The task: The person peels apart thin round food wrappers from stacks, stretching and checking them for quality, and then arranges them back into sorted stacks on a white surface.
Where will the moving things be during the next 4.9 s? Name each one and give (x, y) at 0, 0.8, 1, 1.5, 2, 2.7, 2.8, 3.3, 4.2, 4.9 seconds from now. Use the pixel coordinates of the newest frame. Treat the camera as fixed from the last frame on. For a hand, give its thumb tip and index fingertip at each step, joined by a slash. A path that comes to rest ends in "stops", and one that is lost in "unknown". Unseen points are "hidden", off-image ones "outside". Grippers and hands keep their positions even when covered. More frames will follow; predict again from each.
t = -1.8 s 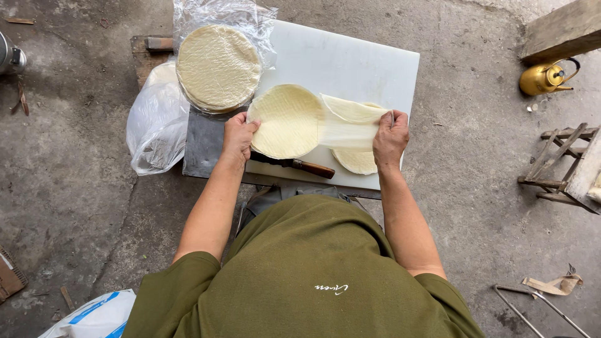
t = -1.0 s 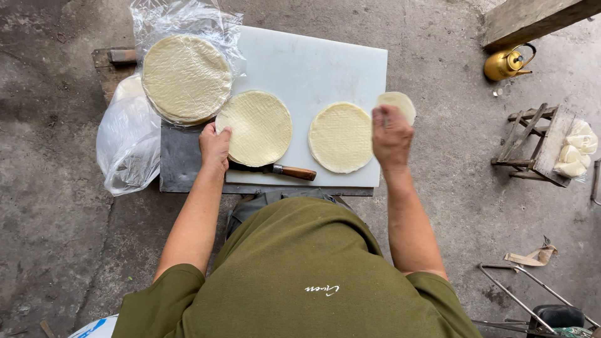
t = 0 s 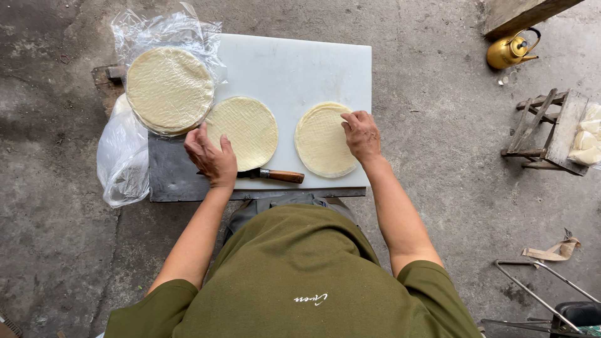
thin round pale wrapper: (240, 134) (240, 134) (240, 134) (249, 134) (247, 146) (250, 148) (250, 148) (254, 147) (261, 155) (271, 151)
left hand: (226, 138)/(204, 125) (222, 147)/(207, 139) (225, 144)/(207, 134) (232, 138)/(224, 128) (237, 149)/(240, 148) (243, 148)/(247, 151) (243, 148)/(247, 152) (244, 147)/(248, 150) (247, 144)/(249, 145) (244, 141)/(251, 142)
right hand: (343, 124)/(343, 116) (334, 100)/(336, 99) (336, 99)/(338, 94) (271, 134)/(272, 130) (246, 153)/(244, 147) (250, 156)/(248, 152) (250, 157)/(248, 153) (257, 145)/(258, 146) (264, 136)/(265, 138) (270, 128)/(270, 128)

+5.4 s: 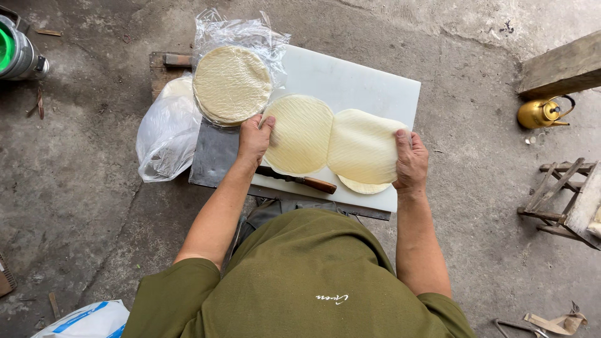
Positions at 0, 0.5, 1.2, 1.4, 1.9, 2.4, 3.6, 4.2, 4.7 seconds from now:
thin round pale wrapper: (367, 146) (433, 140) (327, 144) (326, 148) (327, 156) (336, 144) (322, 162) (319, 154) (316, 148)
thin round pale wrapper: (297, 134) (283, 129) stops
left hand: (274, 115)/(276, 114) (275, 115)/(254, 98) (318, 139)/(328, 117) (316, 146)/(328, 121) (312, 146)/(334, 127) (325, 160)/(338, 134) (312, 149)/(311, 146) (317, 153)/(323, 149) (322, 155)/(321, 149)
right hand: (403, 130)/(397, 134) (445, 121)/(435, 126) (328, 154)/(323, 148) (326, 158)/(320, 151) (330, 151)/(335, 139) (345, 151)/(341, 141) (319, 164)/(328, 150) (328, 166)/(332, 157) (330, 172)/(332, 158)

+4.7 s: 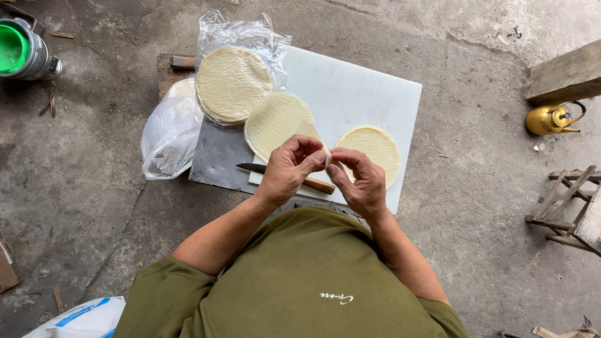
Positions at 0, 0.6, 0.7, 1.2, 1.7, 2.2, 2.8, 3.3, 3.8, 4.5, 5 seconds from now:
thin round pale wrapper: (316, 146) (306, 132) (316, 137) (327, 152) (330, 162) (326, 148) (312, 146) (326, 173) (323, 164) (325, 175) (336, 147)
left hand: (322, 154)/(322, 147) (327, 174)/(321, 168) (329, 182)/(322, 175) (325, 187)/(318, 182) (319, 170)/(319, 154) (320, 168)/(320, 164) (322, 168)/(319, 168) (315, 164)/(314, 165) (322, 165)/(319, 159) (320, 155)/(322, 156) (319, 150)/(325, 150)
right hand: (330, 171)/(333, 157) (343, 158)/(333, 156) (346, 156)/(336, 155) (348, 156)/(341, 156) (328, 164)/(336, 153) (319, 172)/(327, 157) (328, 171)/(323, 166) (331, 166)/(333, 165) (330, 167)/(326, 161) (333, 165)/(331, 160) (348, 154)/(345, 150)

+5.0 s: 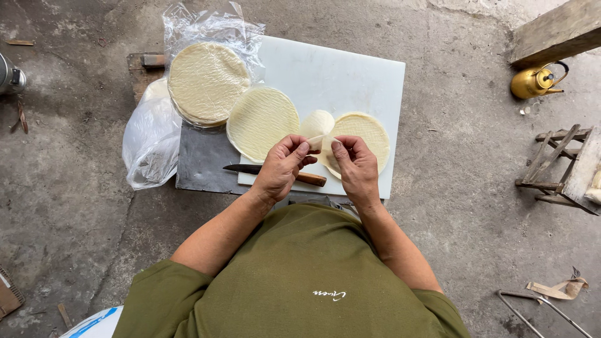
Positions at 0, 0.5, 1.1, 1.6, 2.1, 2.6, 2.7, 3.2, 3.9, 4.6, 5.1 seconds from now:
thin round pale wrapper: (320, 139) (325, 151) (328, 153) (327, 147) (329, 144) (337, 145) (333, 147) (332, 139) (336, 145) (331, 155) (335, 152)
thin round pale wrapper: hidden hidden hidden hidden (317, 141) (324, 146) (322, 152) (319, 133) (318, 142) (319, 159) (324, 157)
left hand: (304, 143)/(310, 143) (325, 152)/(322, 149) (323, 141)/(323, 139) (322, 143)/(319, 139) (318, 128)/(318, 130) (320, 134)/(320, 134) (320, 137)/(317, 127) (331, 143)/(326, 140) (316, 126)/(320, 126) (331, 141)/(331, 140) (332, 144)/(331, 139)
right hand: (333, 145)/(330, 141) (329, 150)/(330, 147) (333, 149)/(335, 146) (337, 139)/(334, 135) (339, 146)/(338, 144) (343, 135)/(339, 130) (337, 141)/(335, 137) (338, 141)/(341, 128) (344, 139)/(342, 138) (337, 145)/(336, 141) (346, 136)/(343, 131)

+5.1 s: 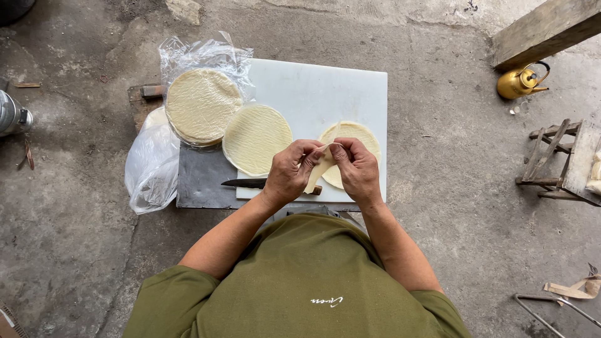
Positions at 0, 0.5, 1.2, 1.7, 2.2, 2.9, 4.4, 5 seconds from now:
thin round pale wrapper: (324, 163) (323, 163) (334, 161) (349, 153) (397, 158) (346, 149) (345, 146) hidden
thin round pale wrapper: (315, 169) (313, 167) (314, 163) (294, 151) (223, 148) (214, 156) (321, 173) (333, 158)
left hand: (320, 156)/(319, 151) (319, 154)/(320, 150) (314, 145)/(315, 147) (268, 131)/(274, 136) (213, 130)/(218, 133) (197, 137)/(204, 140) (307, 151)/(312, 156) (307, 152)/(302, 131)
right hand: (334, 147)/(331, 143) (327, 156)/(327, 154) (336, 146)/(331, 147) (369, 137)/(363, 136) (408, 139)/(401, 143) (328, 170)/(330, 169) (344, 171)/(337, 158) (357, 163)/(360, 154)

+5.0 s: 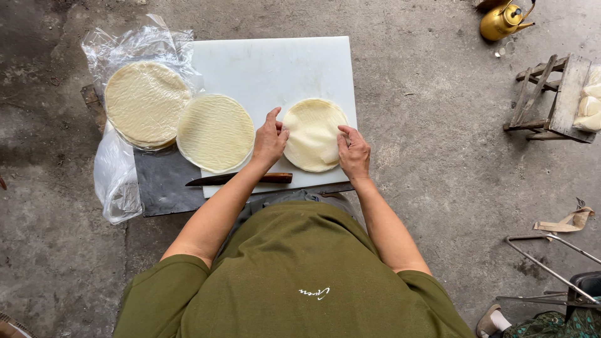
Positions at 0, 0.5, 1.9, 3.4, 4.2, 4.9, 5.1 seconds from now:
thin round pale wrapper: (215, 133) (215, 133) (215, 133) (268, 138) (249, 143) stops
left hand: (286, 133)/(277, 110) (290, 137)/(278, 114) (289, 133)/(286, 125) (264, 154)/(259, 147) (239, 156)/(257, 131) (254, 146)/(260, 142) (251, 146)/(260, 143)
right hand: (340, 137)/(343, 126) (340, 142)/(343, 134) (342, 145)/(346, 137) (294, 123)/(284, 126) (259, 144)/(257, 121) (262, 152)/(255, 134) (259, 155)/(254, 134)

